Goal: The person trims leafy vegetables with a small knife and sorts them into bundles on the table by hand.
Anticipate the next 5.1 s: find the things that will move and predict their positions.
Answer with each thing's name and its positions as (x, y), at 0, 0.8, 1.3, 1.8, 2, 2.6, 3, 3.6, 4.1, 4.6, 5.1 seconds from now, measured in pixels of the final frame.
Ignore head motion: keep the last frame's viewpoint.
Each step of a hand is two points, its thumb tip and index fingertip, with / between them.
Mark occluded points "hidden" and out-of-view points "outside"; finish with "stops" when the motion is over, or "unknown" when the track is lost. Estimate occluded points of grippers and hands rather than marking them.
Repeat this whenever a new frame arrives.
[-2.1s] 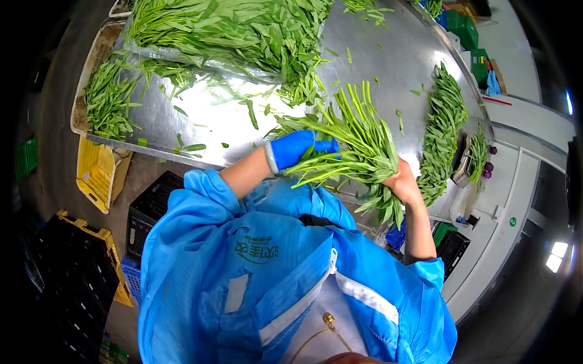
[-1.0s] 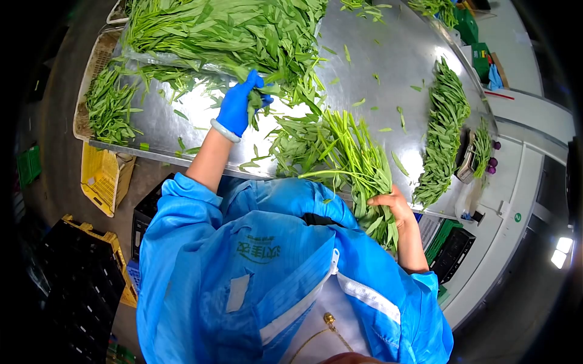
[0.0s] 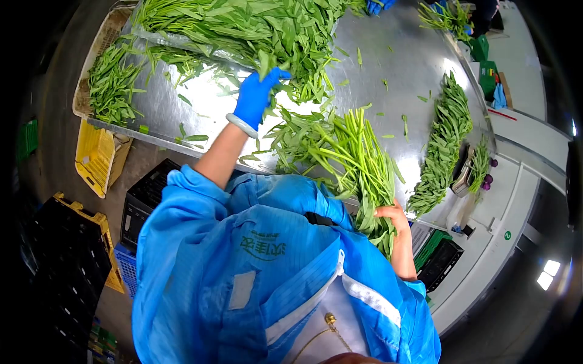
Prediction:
bunch of water spinach: (367, 173) (364, 173) (367, 175) (360, 176) (356, 177) (351, 177) (352, 175) (348, 151) (329, 137) (316, 144) (335, 164)
left hand: (278, 71)/(285, 77) (327, 129)/(313, 123) (284, 85)/(287, 93) (262, 93)/(257, 95) (250, 106)/(255, 94) (294, 81)/(298, 81) (327, 154)/(327, 148) (327, 144)/(335, 124) (338, 128)/(349, 108) (323, 130)/(343, 117) (335, 145)/(349, 138)
right hand: (374, 214)/(373, 186) (370, 217)/(368, 184) (376, 221)/(376, 190) (367, 217)/(364, 191) (364, 213)/(361, 200) (361, 211)/(357, 199) (360, 205)/(356, 193) (348, 186)/(348, 164) (355, 141)/(365, 127) (438, 154)/(431, 152) (362, 151)/(364, 150)

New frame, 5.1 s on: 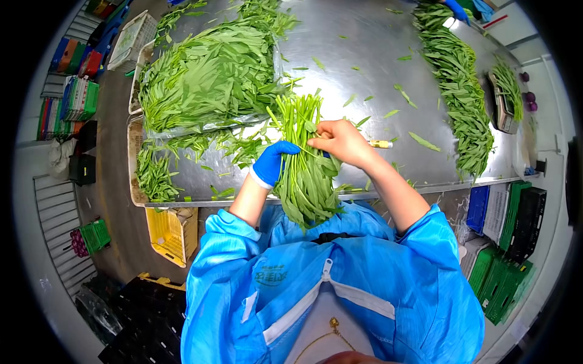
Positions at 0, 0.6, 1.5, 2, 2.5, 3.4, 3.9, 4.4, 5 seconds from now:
bunch of water spinach: (301, 164) (326, 159) (353, 157) (353, 164) (344, 143) (465, 143) (475, 148) (475, 148) hidden
small knife with yellowish handle: (380, 144) (380, 144) (380, 144) (380, 144) (386, 142) (397, 138) (392, 139) (385, 147) hidden
left hand: (291, 149)/(308, 137) (354, 136)/(362, 128) (393, 128)/(396, 119) (390, 143)/(391, 138) (403, 158)/(399, 146) (402, 141)/(401, 133) (326, 139)/(329, 129) (337, 147)/(339, 127) (179, 157)/(180, 154)
right hand: (312, 141)/(322, 139) (421, 99)/(418, 103) (398, 143)/(392, 124) (432, 120)/(432, 120) (426, 146)/(427, 126) (498, 131)/(496, 121) (416, 146)/(417, 137) (399, 160)/(395, 149) (288, 127)/(278, 110)

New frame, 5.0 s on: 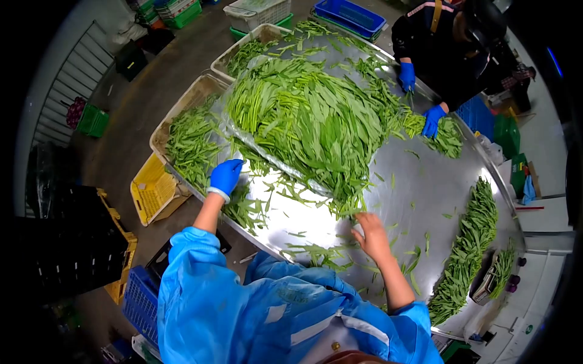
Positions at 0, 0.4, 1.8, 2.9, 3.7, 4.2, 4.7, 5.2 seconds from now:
thick bunch of water spinach: hidden (308, 103) (330, 85) (353, 82) (461, 135) (400, 205) (387, 237) (386, 236)
left hand: (242, 168)/(244, 165) (288, 128)/(288, 116) (315, 71)/(318, 63) (346, 72)/(348, 59) (336, 96)/(345, 84) (401, 190)/(405, 181) (403, 224)/(413, 206) (390, 235)/(392, 225)
right hand: (355, 231)/(359, 215) (318, 92)/(328, 75) (325, 86)/(336, 64) (351, 84)/(362, 62) (499, 141)/(500, 126) (381, 199)/(411, 178) (379, 270)/(381, 237) (378, 257)/(390, 247)

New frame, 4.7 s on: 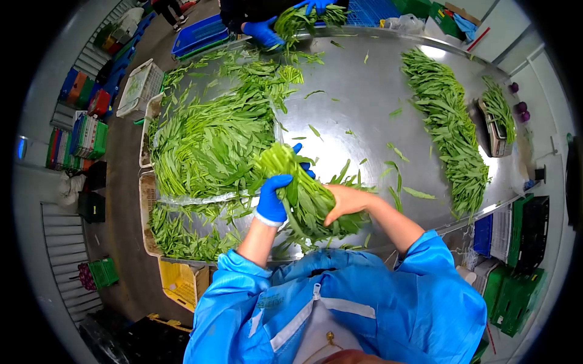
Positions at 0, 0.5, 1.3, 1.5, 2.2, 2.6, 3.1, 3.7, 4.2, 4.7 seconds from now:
small knife with yellowish handle: (392, 217) (392, 217) (389, 214) (376, 209) (320, 223) (354, 224) (375, 210) stops
thick bunch of water spinach: (305, 193) (319, 189) (292, 230) (295, 234) (294, 248) (255, 205) (334, 240) (331, 223) (319, 221) (334, 208)
left hand: (287, 178)/(297, 151) (309, 189)/(312, 176) (292, 224)/(297, 211) (300, 221)/(306, 210) (307, 238)/(314, 225) (252, 204)/(244, 183) (316, 226)/(315, 200) (315, 206)/(316, 192) (282, 211)/(297, 192) (293, 209)/(288, 195)
right hand: (324, 226)/(308, 195) (322, 212)/(330, 195) (389, 219)/(390, 212) (379, 222)/(379, 210) (325, 229)/(326, 218) (362, 233)/(362, 222) (350, 214)/(345, 216) (349, 254)/(346, 230) (343, 258)/(338, 230) (360, 220)/(353, 197)

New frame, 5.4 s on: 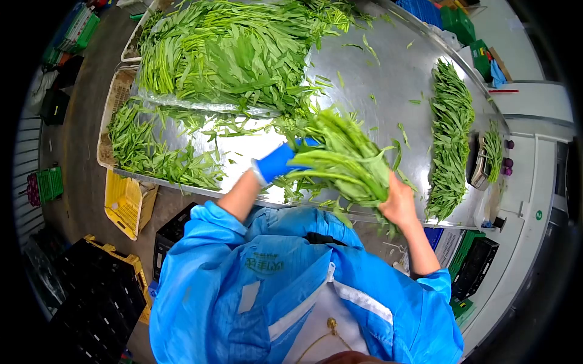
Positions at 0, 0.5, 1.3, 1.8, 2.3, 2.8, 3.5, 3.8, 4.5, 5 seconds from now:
thick bunch of water spinach: (353, 164) (351, 170) (339, 181) (336, 183) (341, 197) (343, 186) (345, 174) (345, 173) (339, 175) (344, 178)
left hand: (312, 159)/(321, 149) (328, 153)/(328, 126) (325, 172)/(331, 148) (324, 159)/(328, 142) (320, 168)/(335, 160) (321, 155)/(324, 141) (305, 161)/(311, 145) (303, 158)/(307, 152) (322, 173)/(321, 159) (240, 117)/(243, 111)
right hand: (384, 198)/(386, 165) (380, 201)/(382, 173) (374, 215)/(369, 180) (378, 213)/(371, 181) (380, 215)/(369, 185) (379, 214)/(377, 180) (377, 211)/(381, 176) (366, 210)/(375, 175) (362, 209)/(367, 175) (362, 210)/(361, 183)

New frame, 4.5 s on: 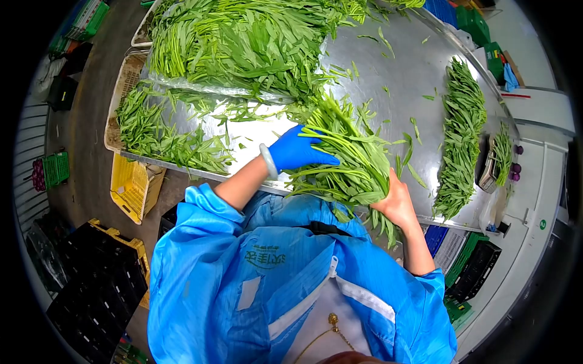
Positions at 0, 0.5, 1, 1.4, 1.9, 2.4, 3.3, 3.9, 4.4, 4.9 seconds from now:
thick bunch of water spinach: (351, 164) (356, 167) (354, 162) (360, 169) (358, 163) (350, 167) (350, 165) (360, 171) (357, 173) (366, 168)
left hand: (334, 161)/(334, 147) (252, 100)/(256, 94) (331, 160)/(319, 151) (281, 110)/(284, 106) (284, 94)/(287, 90) (274, 97)/(285, 96) (310, 151)/(314, 139) (299, 131)/(302, 124) (331, 179)/(337, 163) (257, 101)/(271, 103)
right hand: (372, 200)/(379, 165) (372, 202)/(373, 173) (365, 198)/(371, 168) (371, 202)/(371, 180) (368, 204)/(378, 176) (362, 204)/(371, 174) (365, 211)/(367, 178) (373, 208)/(376, 184) (371, 210)/(371, 190) (375, 209)/(378, 190)

